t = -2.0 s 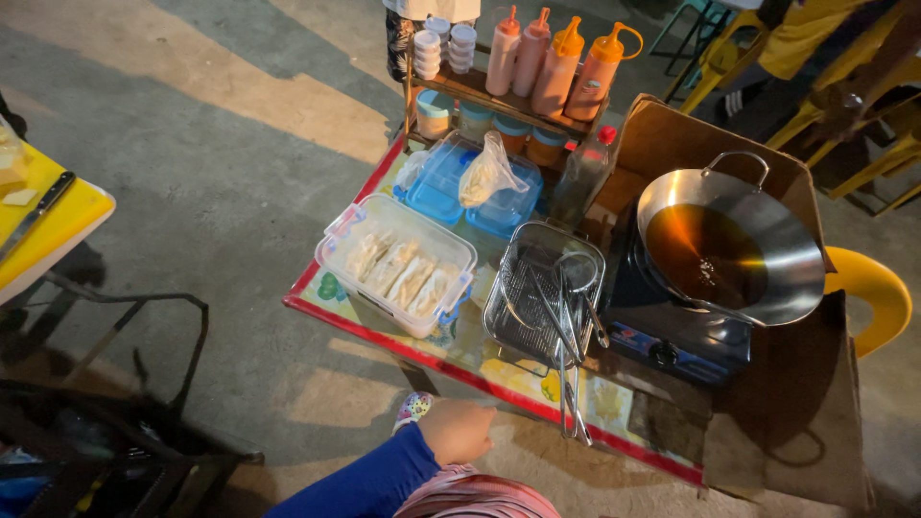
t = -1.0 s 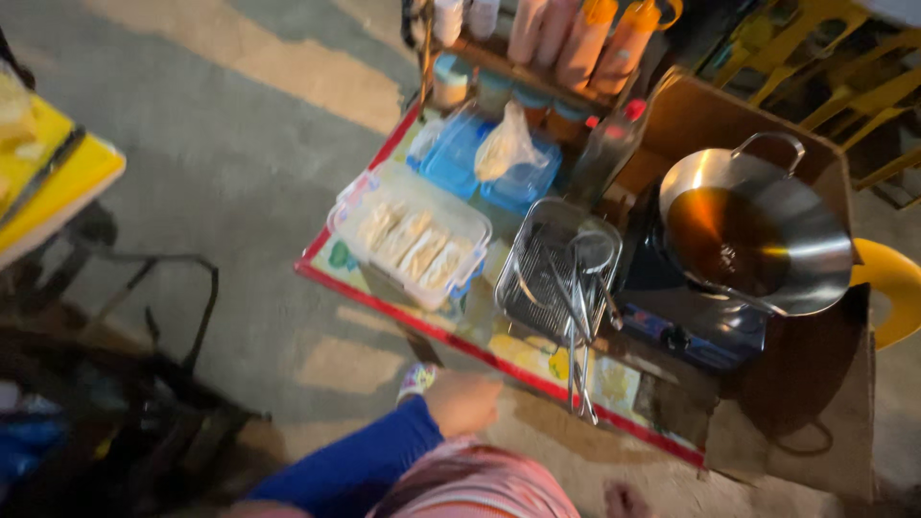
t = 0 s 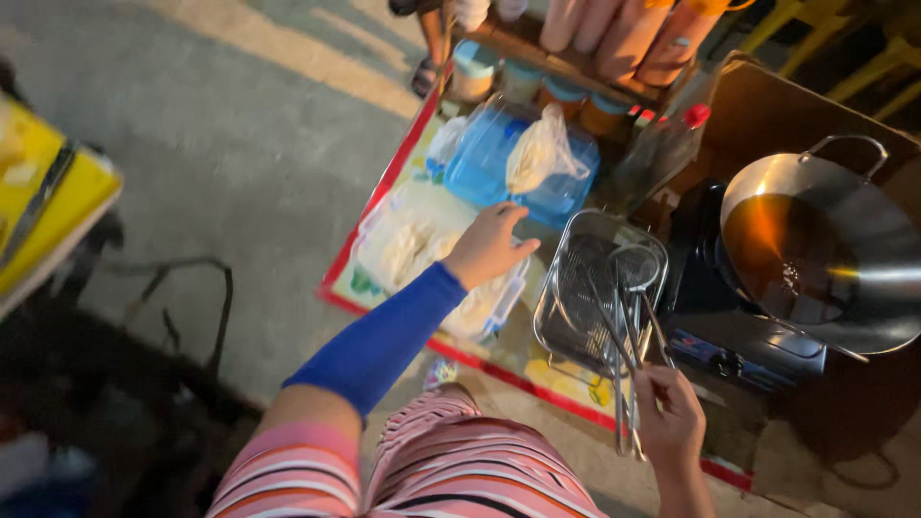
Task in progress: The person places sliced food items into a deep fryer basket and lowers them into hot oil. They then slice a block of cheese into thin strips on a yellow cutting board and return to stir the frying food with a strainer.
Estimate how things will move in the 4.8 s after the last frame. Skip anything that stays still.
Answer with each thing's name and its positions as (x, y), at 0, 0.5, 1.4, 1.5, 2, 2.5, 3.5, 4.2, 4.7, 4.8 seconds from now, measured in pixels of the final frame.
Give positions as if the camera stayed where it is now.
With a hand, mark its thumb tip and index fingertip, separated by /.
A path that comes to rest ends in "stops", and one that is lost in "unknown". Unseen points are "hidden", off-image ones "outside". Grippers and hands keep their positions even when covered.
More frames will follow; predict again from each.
clear plastic bag: (543, 151) (561, 147) (550, 110) (558, 123) (649, 303) (645, 380) (486, 324) (496, 287) (504, 275) (513, 277)
bunch of potato fries: (528, 164) (532, 158) (539, 146) (545, 158) (581, 320) (623, 435) (435, 345) (447, 296) (458, 279) (465, 281)
metal tongs: (616, 328) (616, 328) (616, 328) (616, 328) (616, 328) (616, 328) (616, 328) (632, 332) (661, 326) (668, 325)
left hand: (534, 244)/(522, 211) (565, 172)/(552, 124) (557, 100)/(560, 114) (566, 102)/(573, 116) (664, 279)/(675, 296) (567, 347)/(579, 357) (406, 302)/(447, 294) (433, 253)/(465, 254) (452, 237)/(481, 248) (459, 237)/(488, 250)
right hand: (642, 380)/(647, 377) (628, 389)/(629, 386) (560, 302)/(565, 280) (573, 288)/(581, 267) (631, 340)/(670, 316) (681, 413)/(664, 419) (606, 424)/(642, 401) (634, 417)/(655, 396) (621, 393)/(649, 368) (618, 381)/(639, 357)

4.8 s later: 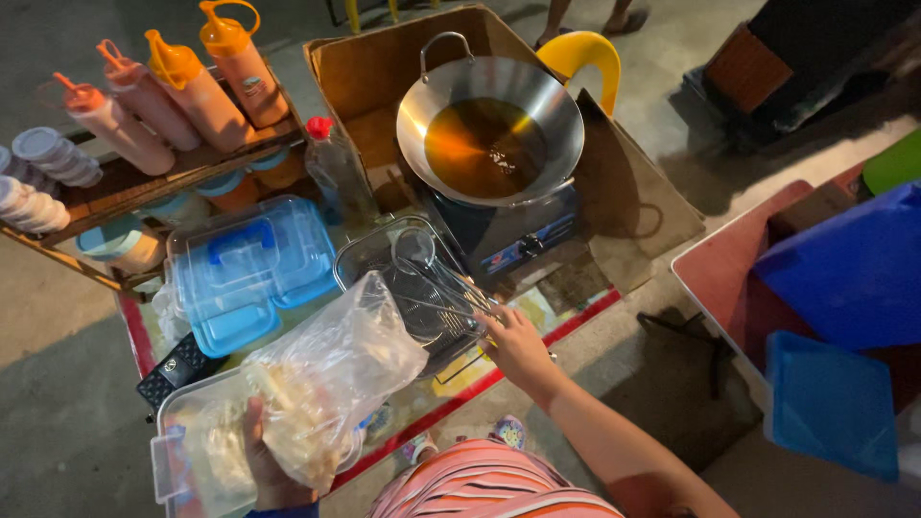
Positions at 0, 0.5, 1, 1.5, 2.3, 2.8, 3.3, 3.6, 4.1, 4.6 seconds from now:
clear plastic bag: (331, 377) (303, 414) (270, 423) (263, 432) (344, 493) (359, 484) (352, 422) (377, 307) (389, 278) (405, 292)
bunch of potato fries: (298, 427) (265, 466) (232, 481) (218, 484) outside outside (333, 492) (334, 342) (368, 279) (406, 302)
large wire skimmer strainer: (414, 299) (414, 299) (414, 299) (414, 299) (413, 295) (420, 311) (401, 273) (419, 303) (404, 297) (404, 297)
left hand: (249, 408)/(292, 378) (209, 457)/(247, 412) (176, 472)/(225, 420) (161, 476)/(207, 423) outside/(291, 494) outside/(306, 490) (268, 481)/(291, 427) (316, 325)/(321, 308) (386, 261)/(357, 240) (396, 281)/(387, 274)
right hand: (484, 346)/(477, 317) (486, 325)/(492, 325) (486, 290)/(493, 287) (518, 323)/(519, 305) (517, 388)/(529, 326) (542, 403)/(538, 416) (530, 373)/(528, 366) (508, 373)/(509, 351) (459, 313)/(464, 287) (479, 334)/(478, 320)

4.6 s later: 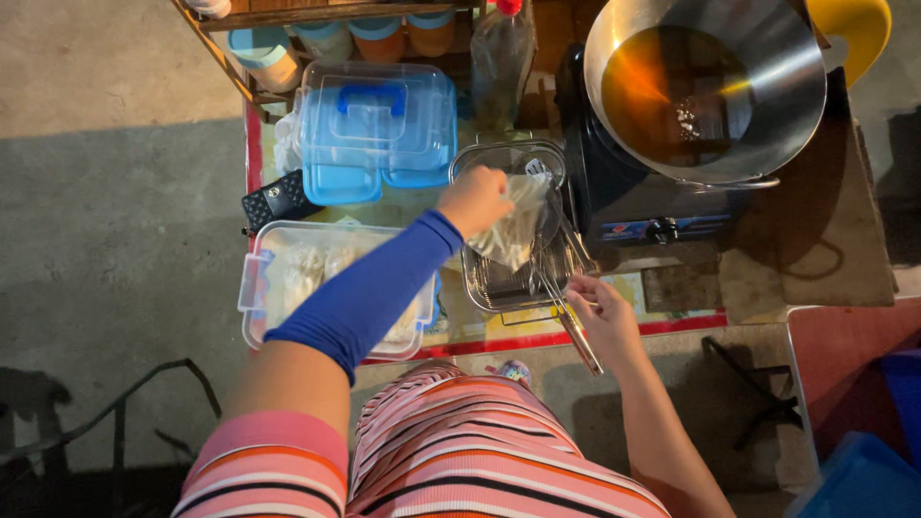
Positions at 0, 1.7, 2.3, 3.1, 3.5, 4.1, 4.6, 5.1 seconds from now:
clear plastic bag: (512, 219) (464, 179) (481, 310) (386, 210) (390, 233) (396, 267) (379, 252) (379, 252)
left hand: (509, 204)/(502, 193) (441, 116)/(438, 136) (420, 329)/(429, 311) (365, 202)/(373, 203) (401, 291)/(405, 281) (391, 281)/(394, 250) (403, 263)/(399, 232) (449, 276)/(435, 246)
right hand: (569, 296)/(573, 280) (575, 331)/(583, 293) (508, 274)/(489, 270) (502, 311)/(497, 293) (533, 361)/(536, 344) (581, 374)/(587, 353) (656, 355)/(658, 339) (694, 361)/(702, 363)

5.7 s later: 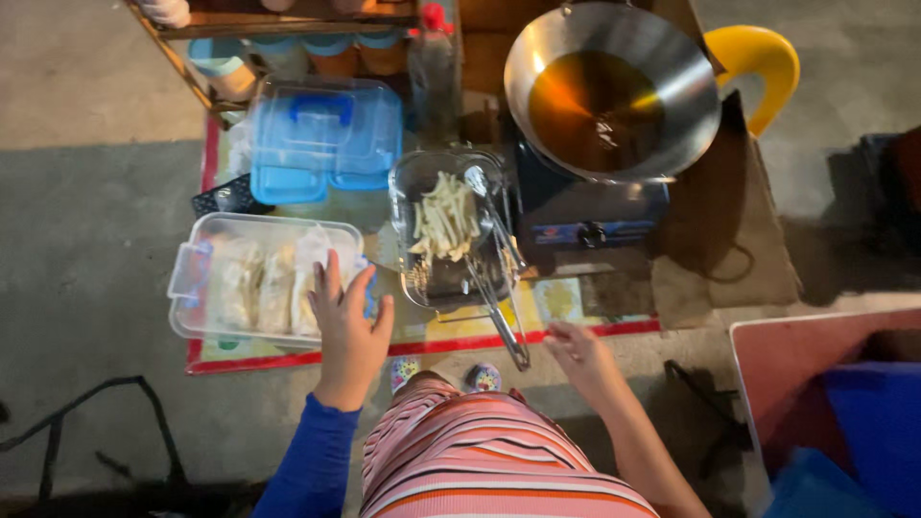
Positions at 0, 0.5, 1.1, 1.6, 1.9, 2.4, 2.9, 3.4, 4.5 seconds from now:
bunch of potato fries: (446, 217) (446, 217) (448, 213) (516, 102) (603, 82) (614, 95) (613, 98) (588, 109) (579, 117)
large wire skimmer strainer: (448, 223) (448, 221) (442, 205) (510, 80) (601, 69) (623, 75) (622, 77) (624, 76) (600, 77)
left hand: (389, 299)/(372, 268) (363, 291)/(355, 262) (364, 281)/(359, 253) (371, 279)/(365, 251) (381, 284)/(376, 255) (395, 293)/(387, 266) (394, 297)/(384, 271) (383, 297)/(375, 273) (362, 296)/(357, 272)
right hand: (546, 342)/(551, 324) (504, 336)/(528, 312) (515, 323)/(527, 306) (618, 265)/(628, 243) (681, 213)/(700, 196) (706, 194)/(724, 178) (710, 189)/(727, 173) (721, 182)/(735, 164) (701, 192)/(707, 171)

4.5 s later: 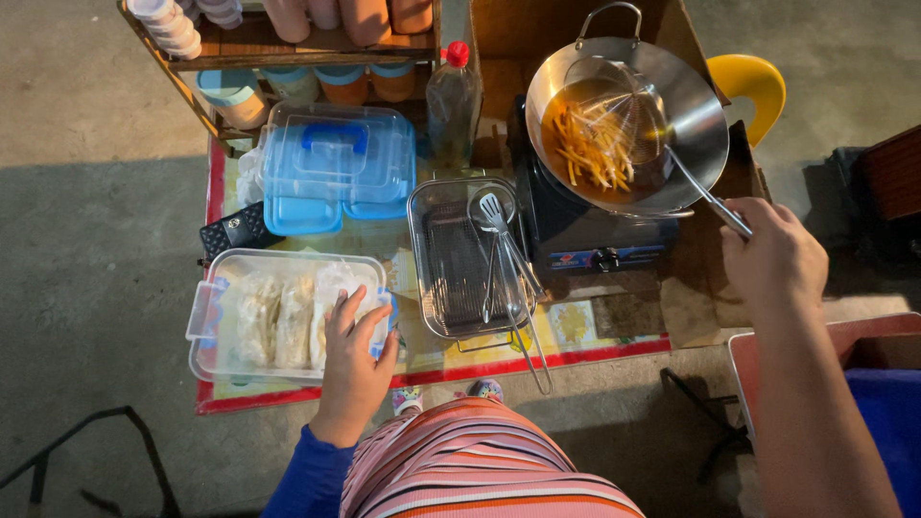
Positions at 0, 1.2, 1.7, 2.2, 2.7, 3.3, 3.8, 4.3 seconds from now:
large wire skimmer strainer: (619, 112) (643, 77) (626, 102) (615, 111) (613, 123) stops
left hand: (394, 336)/(389, 311) (401, 347)/(393, 323) (429, 351)/(419, 327) (450, 357)/(439, 332) (464, 362)/(454, 336) (465, 398)/(445, 364) (369, 444)/(340, 417) (184, 382)/(162, 357)
right hand: (726, 228)/(732, 208) (762, 210)/(760, 185) (704, 216)/(690, 190) (666, 240)/(669, 202) (655, 263)/(701, 205) (546, 363)/(543, 345) (403, 348)/(380, 322) (365, 324)/(385, 311)

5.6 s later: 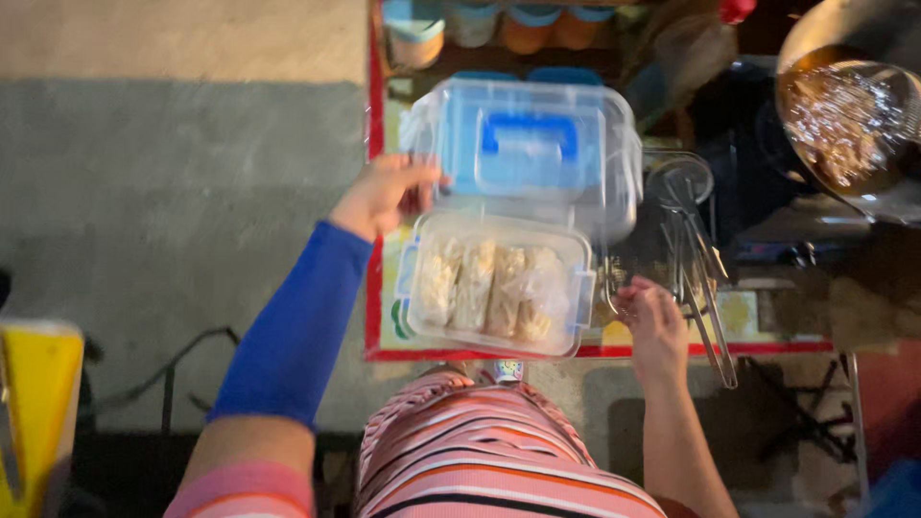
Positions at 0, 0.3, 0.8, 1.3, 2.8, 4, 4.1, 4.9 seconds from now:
clear lid with blue handle: (525, 155) (505, 275) (506, 261) (523, 253) hidden hidden hidden hidden
black-handled kitchen knife: (9, 424) (9, 424) (9, 424) (9, 424) (42, 395) outside outside outside
left hand: (434, 175)/(437, 176) (421, 282)/(414, 249) (423, 281)/(412, 259) (440, 265)/(422, 253) outside outside outside outside
right hand: (646, 296)/(637, 284) (591, 298)/(603, 271) (587, 282)/(580, 275) (583, 264)/(605, 250) (42, 342)/(35, 360) outside outside outside

